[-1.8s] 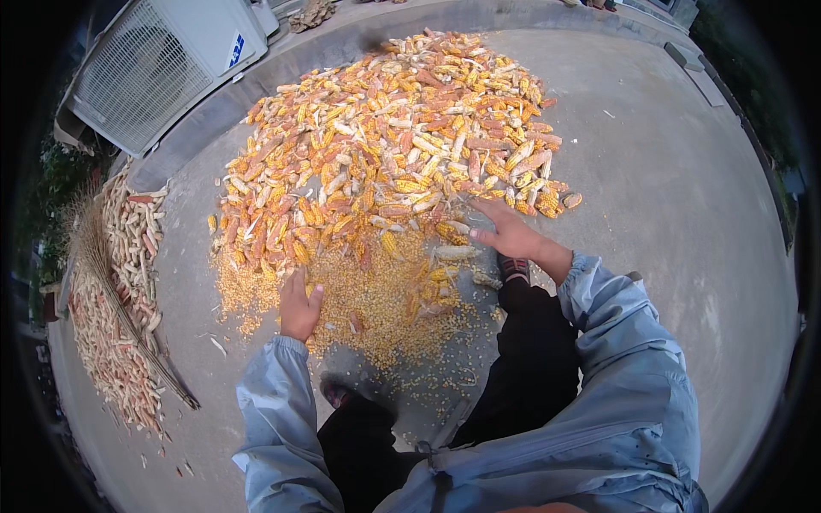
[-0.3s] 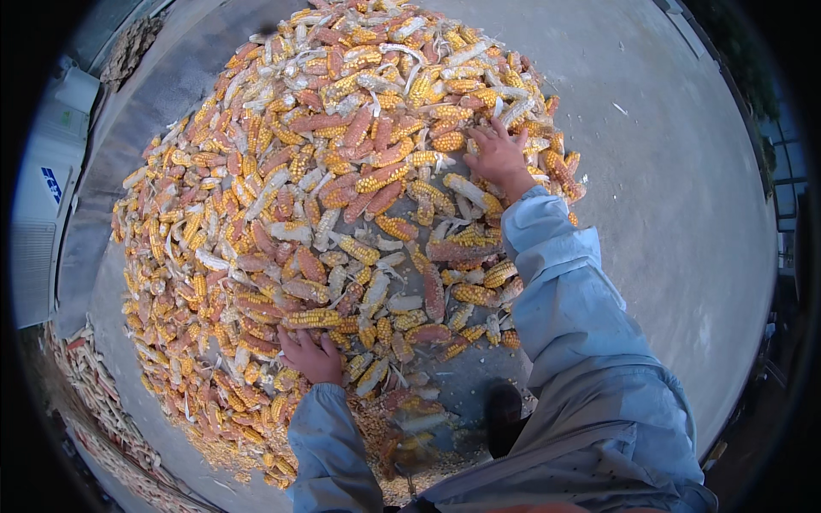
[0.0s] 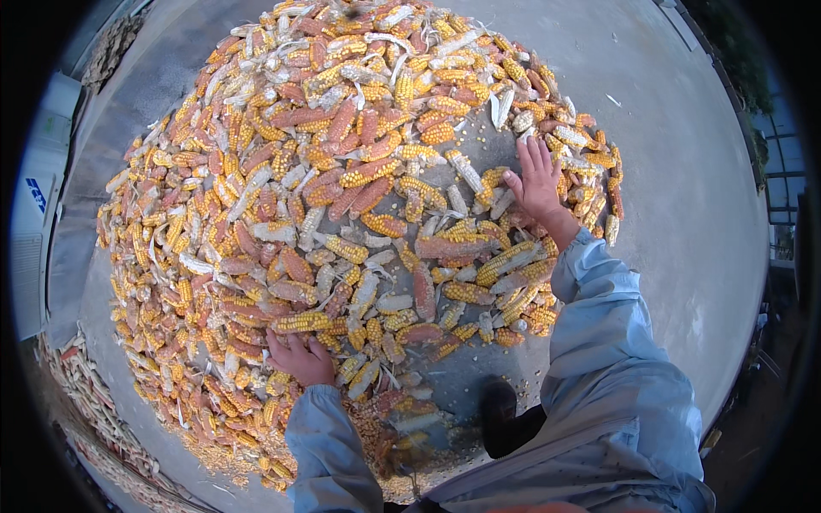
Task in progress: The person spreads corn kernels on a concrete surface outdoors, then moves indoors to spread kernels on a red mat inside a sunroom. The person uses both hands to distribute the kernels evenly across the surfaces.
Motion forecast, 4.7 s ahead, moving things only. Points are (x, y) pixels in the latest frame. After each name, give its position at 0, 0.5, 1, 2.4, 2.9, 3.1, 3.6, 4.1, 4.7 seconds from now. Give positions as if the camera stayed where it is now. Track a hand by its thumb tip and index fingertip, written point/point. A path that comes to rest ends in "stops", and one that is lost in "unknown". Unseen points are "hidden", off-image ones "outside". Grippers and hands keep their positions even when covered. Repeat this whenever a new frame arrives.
pile of corn cobs: (327, 218) (357, 210) (321, 228) (209, 243) (160, 239) (182, 240) (182, 186) (298, 91) (387, 49)
left hand: (310, 340)/(294, 335) (305, 339)/(287, 330) (444, 272)/(421, 238) (192, 289)/(179, 271) (118, 287)/(108, 292) (159, 236)/(147, 217) (161, 228)/(144, 218) (288, 82)/(268, 67) (423, 54)/(414, 29)
right hand: (503, 175)/(521, 141) (519, 225)/(520, 198) (476, 232)/(479, 193) (446, 196)/(440, 153) (284, 213)/(274, 164) (290, 215)/(275, 166) (262, 223)/(259, 174) (326, 117)/(311, 77) (490, 24)/(503, 11)

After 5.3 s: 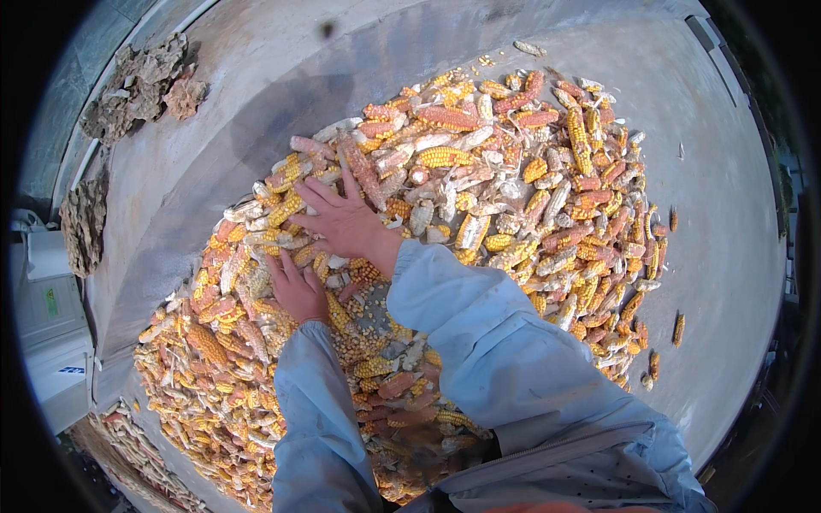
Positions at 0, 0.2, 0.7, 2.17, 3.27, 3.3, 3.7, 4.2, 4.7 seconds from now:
pile of corn cobs: (391, 256) (398, 253) (436, 262) (353, 332) (301, 383) (299, 389) (276, 420) (250, 448) (257, 453)
left hand: (308, 270)/(283, 249) (304, 275)/(280, 253) (303, 269)/(277, 248) (365, 360)/(343, 338) (373, 346)/(360, 325) (373, 345)/(357, 324) (299, 421)/(280, 403) (216, 448)/(206, 445) (285, 504)/(269, 503)
right hand: (316, 247)/(295, 215) (373, 192)/(359, 157) (536, 194)/(554, 164) (440, 272)/(428, 242) (431, 273)/(424, 238) (428, 295)/(418, 262) (392, 403)/(371, 377) (315, 461)/(289, 437) (332, 449)/(312, 425)

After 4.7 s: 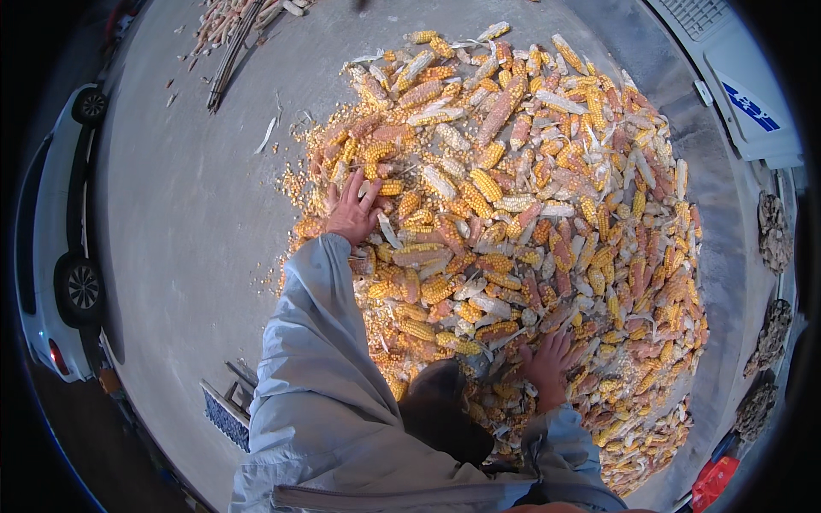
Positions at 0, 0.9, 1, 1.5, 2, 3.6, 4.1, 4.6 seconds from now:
pile of corn cobs: (520, 237) (570, 310) (574, 322) (521, 295) stops
left hand: (378, 212)/(378, 181) (352, 268)/(351, 239) (346, 277)/(345, 248) (550, 463)/(563, 405) outside unknown
right hand: (523, 349)/(552, 332) (541, 394)/(575, 381) (546, 403)/(577, 396) (572, 507)/(570, 509) outside unknown

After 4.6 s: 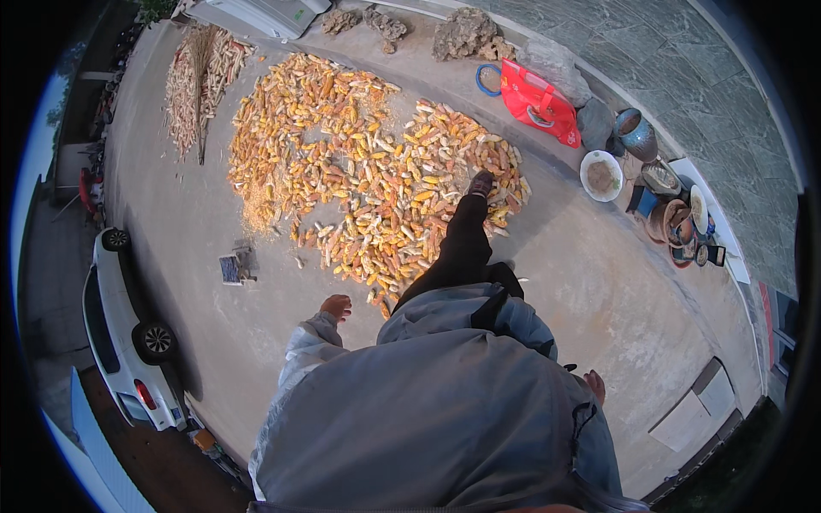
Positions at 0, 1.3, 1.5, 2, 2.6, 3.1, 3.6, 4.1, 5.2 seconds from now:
left hand: (349, 298)/(350, 299) (377, 272)/(376, 272) (386, 256)/(390, 249) (459, 185)/(456, 182) (719, 285)/(717, 282) (706, 263)/(703, 261) (738, 303)/(736, 297) (764, 406)/(764, 404) (787, 338)/(785, 334)
right hand: (594, 374)/(593, 369) (562, 389)/(559, 385) (542, 396)/(536, 392) (531, 423)/(526, 417) (545, 412)/(540, 407) (632, 466)/(626, 463) (701, 441)/(698, 440) (721, 448)/(718, 448) unknown

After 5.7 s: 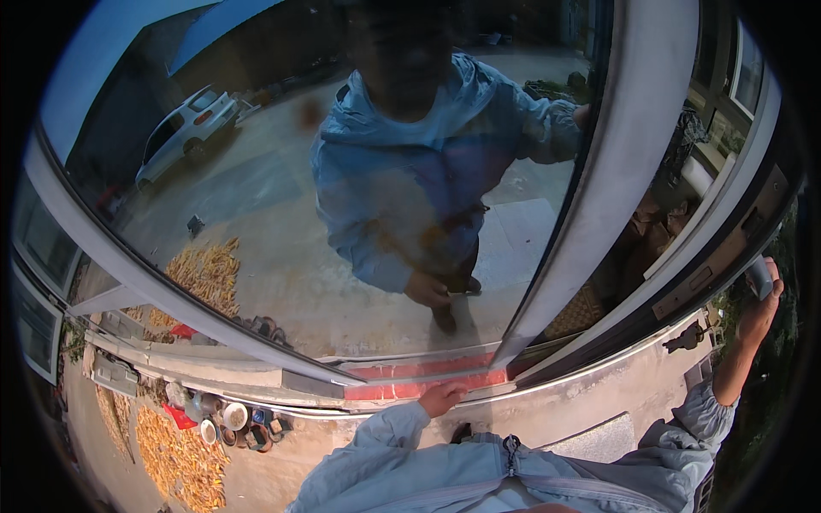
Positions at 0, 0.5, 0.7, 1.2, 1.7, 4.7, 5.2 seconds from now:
glass door with grey frame and lever handle: (757, 276) (706, 387) (706, 387) (706, 387) hidden (737, 430) (639, 460)
left hand: (461, 396)/(464, 388) (548, 383)/(552, 378) (601, 367)/(601, 364) (649, 297)/(650, 294) (574, 185)/(572, 186) unknown
right hand: (780, 283)/(761, 268) (705, 427)/(697, 418) (655, 412)/(644, 409) (648, 355)/(638, 358) (664, 249)/(659, 255) outside (538, 4)/(520, 5)

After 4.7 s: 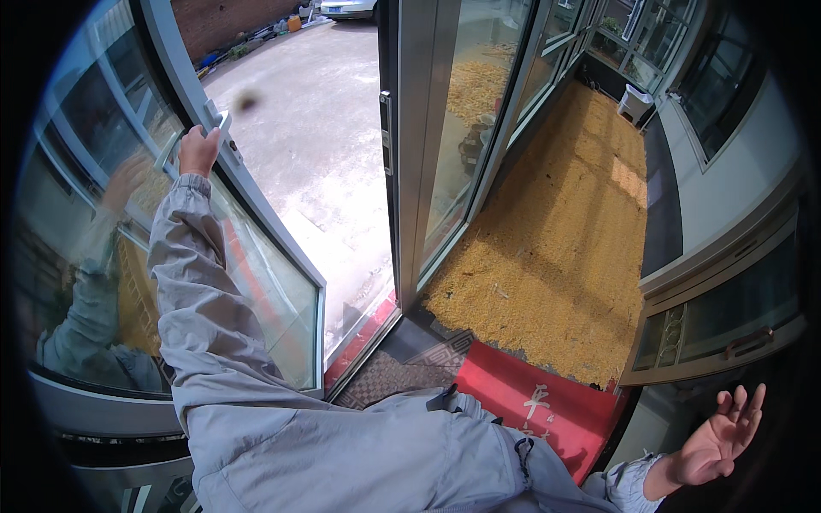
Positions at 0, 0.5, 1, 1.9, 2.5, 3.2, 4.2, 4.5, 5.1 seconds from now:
glass door with grey frame and lever handle: (173, 256) (245, 270) (266, 265) (331, 252) (339, 270) (283, 309) (283, 309) (283, 309) hidden
left hand: (212, 129)/(198, 129) (209, 134)/(205, 145) unknown
right hand: (730, 474)/(761, 409) (691, 460)/(702, 429) (668, 427)/(667, 403) (626, 442)/(627, 430) (624, 461)/(626, 450) (496, 368)/(501, 352) (560, 347)/(557, 351) (529, 338)/(523, 336) (495, 345)/(498, 336)

